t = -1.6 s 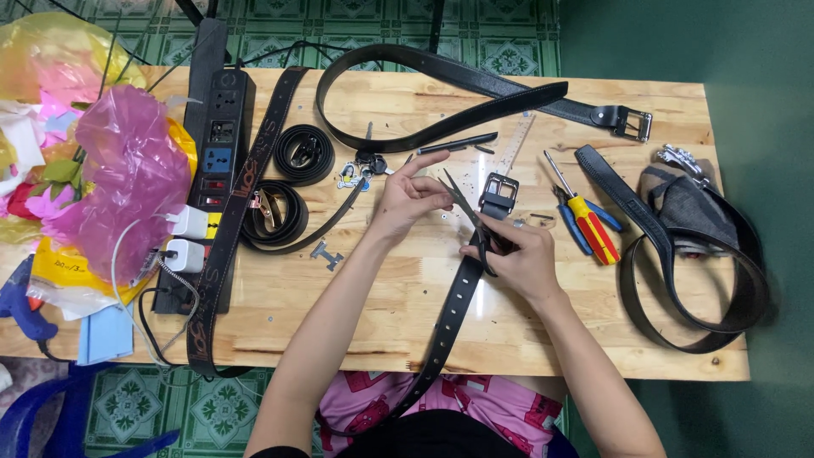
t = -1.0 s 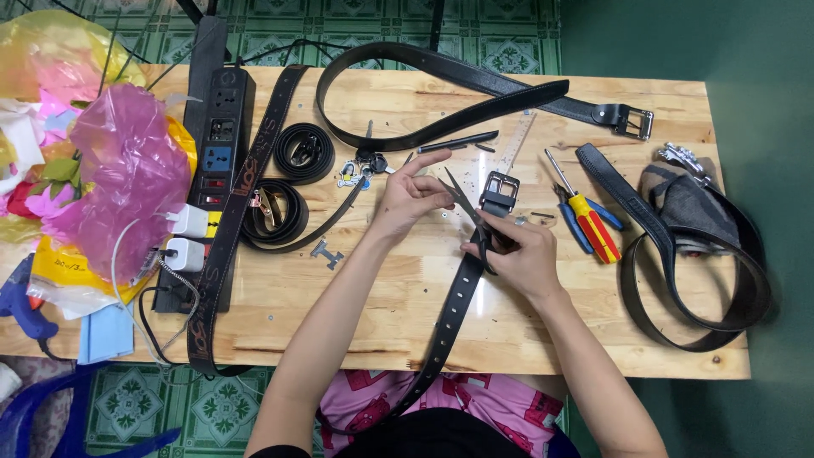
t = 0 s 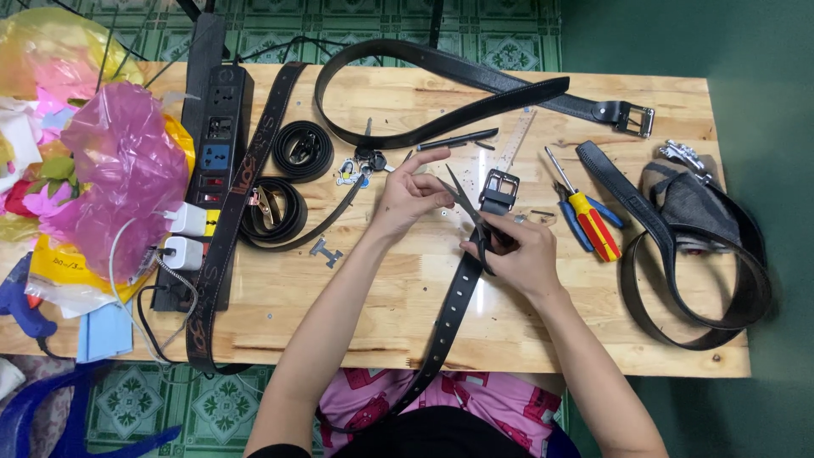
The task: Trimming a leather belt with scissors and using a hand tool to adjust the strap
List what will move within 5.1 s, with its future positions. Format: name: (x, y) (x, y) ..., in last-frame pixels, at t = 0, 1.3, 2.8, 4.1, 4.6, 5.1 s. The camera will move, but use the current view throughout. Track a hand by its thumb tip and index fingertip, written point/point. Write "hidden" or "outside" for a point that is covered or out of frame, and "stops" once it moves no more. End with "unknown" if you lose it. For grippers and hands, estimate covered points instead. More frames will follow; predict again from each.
right hand: (466, 244)/(477, 212) (471, 242)/(480, 213) (471, 243)/(479, 216) (489, 243)/(488, 215) (500, 241)/(494, 215) (504, 241)/(494, 215)

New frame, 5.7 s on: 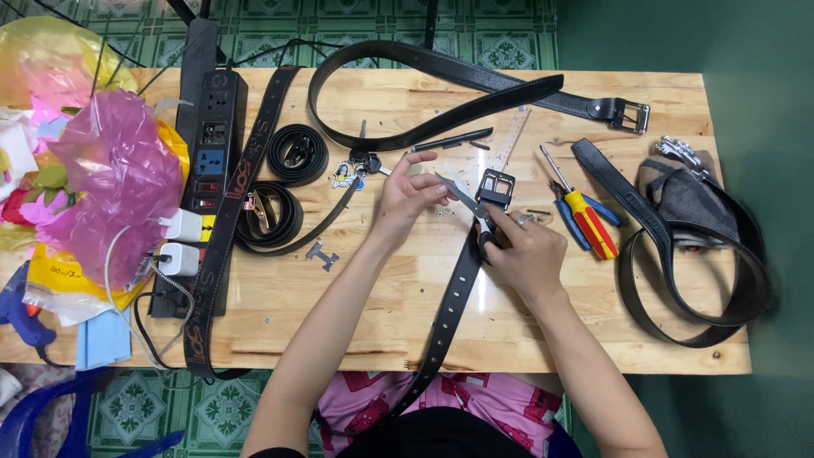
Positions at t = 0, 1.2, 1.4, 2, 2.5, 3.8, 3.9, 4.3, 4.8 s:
black-handled scissors: (480, 211) (477, 212) (478, 212) (479, 211) (480, 210) (488, 201) (481, 206) (484, 234) (474, 242)
left hand: (445, 190)/(434, 157) (449, 191)/(431, 159) (449, 192)/(431, 158) (424, 170)/(427, 157) (432, 173)/(429, 156) (436, 176)/(425, 152) (435, 176)/(425, 151) (427, 177)/(426, 144) (435, 190)/(440, 147)
right hand: (496, 239)/(489, 213) (494, 229)/(487, 208) (495, 227)/(487, 209) (495, 229)/(490, 212) (497, 234)/(492, 212) (499, 231)/(496, 201) (478, 236)/(484, 208) (498, 265)/(467, 256) (481, 266)/(458, 261)

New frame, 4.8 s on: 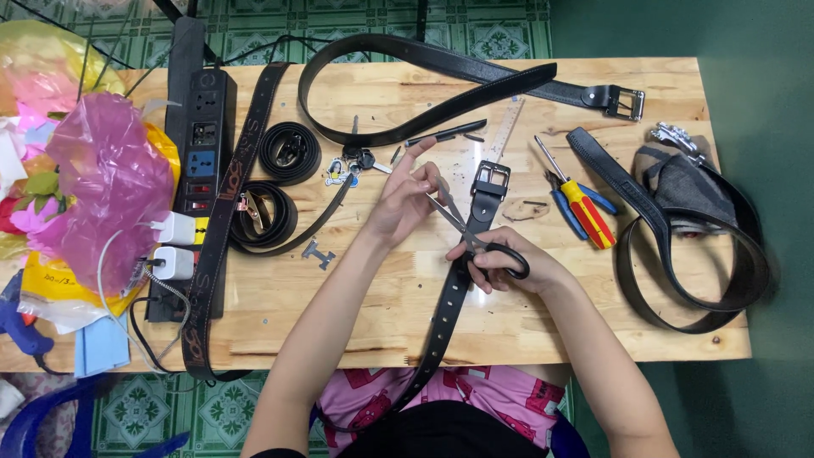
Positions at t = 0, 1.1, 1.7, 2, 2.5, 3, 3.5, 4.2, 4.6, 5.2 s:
left hand: (429, 184)/(432, 140) (442, 214)/(450, 148) (450, 220)/(453, 148) (451, 220)/(450, 146) stops
right hand: (477, 260)/(454, 256) (474, 272)/(450, 259) (472, 271)/(451, 257) (469, 270)/(451, 254) (465, 267)/(452, 251) (464, 265)/(451, 249) (470, 263)/(452, 250) (466, 265)/(452, 251) stops

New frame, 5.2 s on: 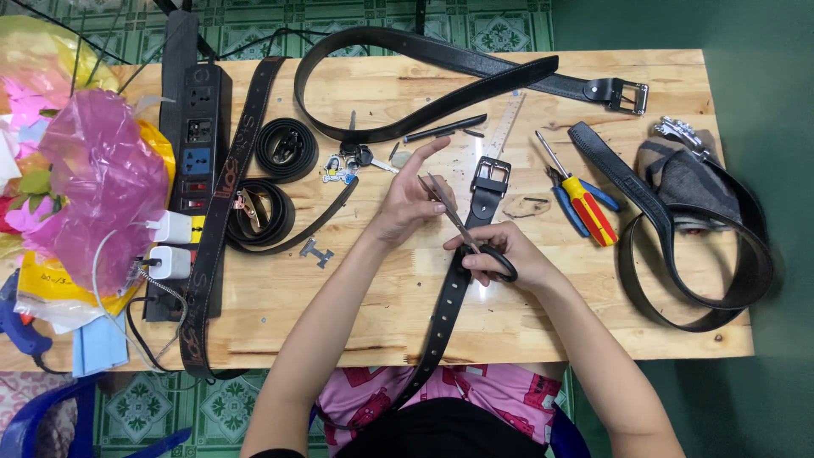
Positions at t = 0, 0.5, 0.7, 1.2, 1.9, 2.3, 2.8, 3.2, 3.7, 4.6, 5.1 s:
black-handled scissors: (464, 232) (463, 230) (464, 229) (463, 231) (521, 169) (528, 162) (528, 157) (528, 162) (534, 161) (533, 170) (533, 170)
black belt with punched holes: (444, 314) (444, 314) (444, 314) (444, 314) (444, 314) (446, 322) (445, 320) (445, 321) (419, 312) (421, 310) (410, 329)
left hand: (448, 214)/(444, 138) (448, 211)/(443, 138) (448, 208)/(443, 136) (440, 198)/(434, 133) (431, 179)/(414, 143) (500, 240)/(489, 203) (431, 194)/(435, 177) (491, 231)/(478, 198) (474, 214)/(448, 159) (475, 206)/(461, 154) (461, 209)/(458, 166)
right hand: (461, 264)/(450, 248) (459, 262)/(449, 243) (458, 261)/(448, 241) (462, 264)/(446, 247) (495, 201)/(531, 198) (531, 197)/(542, 194) (523, 193)/(528, 189) (522, 190)/(524, 186) (524, 188)/(523, 185) (640, 422)/(640, 392) (599, 299)/(623, 282)

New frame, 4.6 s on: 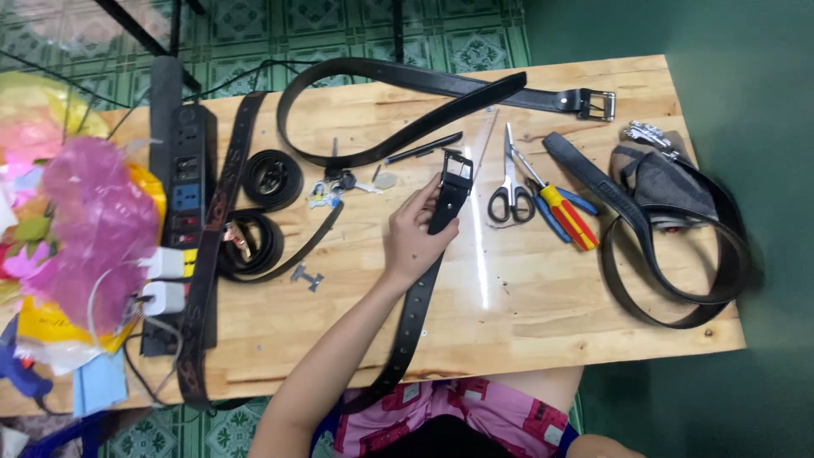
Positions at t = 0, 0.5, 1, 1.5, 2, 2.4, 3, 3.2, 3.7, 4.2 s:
black belt with punched holes: (410, 328) (399, 349) (365, 330) (347, 327) (304, 320) (268, 328) (465, 309) (453, 315) (390, 314) (395, 293)
left hand: (454, 224)/(436, 175) (439, 228)/(432, 187) (390, 217)/(393, 178) (364, 334)/(341, 297) (325, 334)/(296, 309) (222, 183)/(152, 146) (439, 325)/(413, 242) (443, 349)/(424, 260) (428, 221)/(415, 160) (249, 361)/(265, 349)
right hand: (612, 426)/(611, 396) (572, 307)/(594, 289) (559, 300)/(557, 301) (565, 310)/(558, 308) (557, 316)/(549, 314) (540, 316)/(533, 311) (468, 319)/(470, 286) (464, 282)/(464, 246) (447, 156)/(445, 110) (434, 218)/(439, 205)

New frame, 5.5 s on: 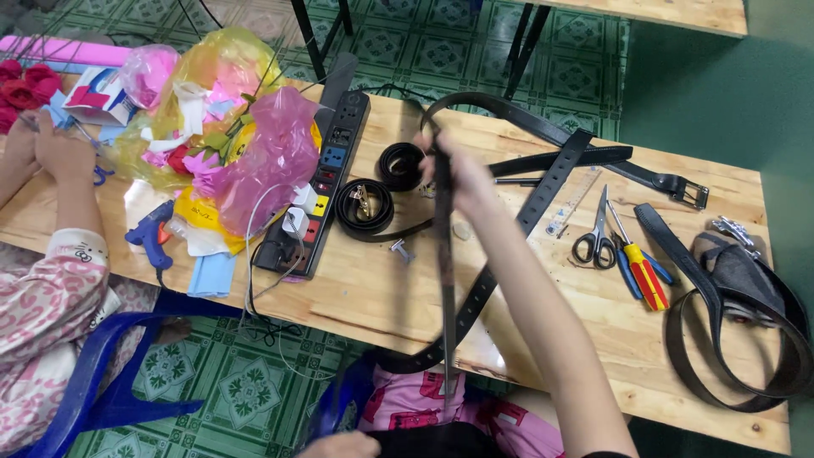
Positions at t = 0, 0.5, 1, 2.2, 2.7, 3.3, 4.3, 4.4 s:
dark belt with orange lettering: (445, 274) (414, 276) (443, 305) (466, 318) (466, 312) (462, 307) stops
yellow and red screwdriver: (637, 261) (637, 261) (637, 261) (650, 247) (692, 215) (607, 215) stops
right hand: (436, 141)/(423, 142) (569, 69)/(561, 56) (608, 174)/(576, 185) (638, 266)/(659, 246) (710, 231)/(716, 224) (670, 230)/(653, 228) (657, 236)/(647, 234) (656, 237)/(647, 234)

